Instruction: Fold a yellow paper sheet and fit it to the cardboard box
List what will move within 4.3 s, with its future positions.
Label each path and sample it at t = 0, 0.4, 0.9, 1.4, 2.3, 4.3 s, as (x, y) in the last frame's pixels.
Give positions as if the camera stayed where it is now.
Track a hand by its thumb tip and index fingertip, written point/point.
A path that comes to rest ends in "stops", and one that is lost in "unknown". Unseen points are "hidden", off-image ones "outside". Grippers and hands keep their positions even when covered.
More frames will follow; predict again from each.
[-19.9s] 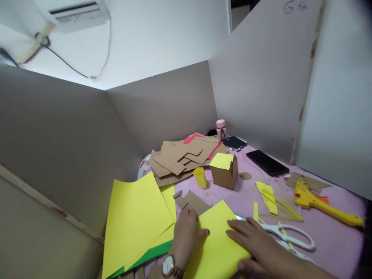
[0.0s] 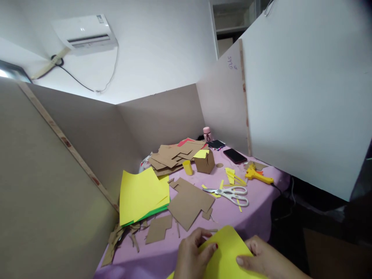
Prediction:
yellow paper sheet: (224, 259) (224, 256) (226, 257) (233, 257) (229, 251) (225, 235)
left hand: (213, 244)/(214, 242) (213, 245)/(214, 237) (212, 241)/(211, 249) (217, 239)/(216, 236) (190, 233)/(192, 231) unknown
right hand: (239, 264)/(232, 273) (241, 263)/(235, 275) (242, 259)/(232, 266) (233, 236)/(230, 242) (242, 215)/(236, 216) (234, 209)/(233, 215)

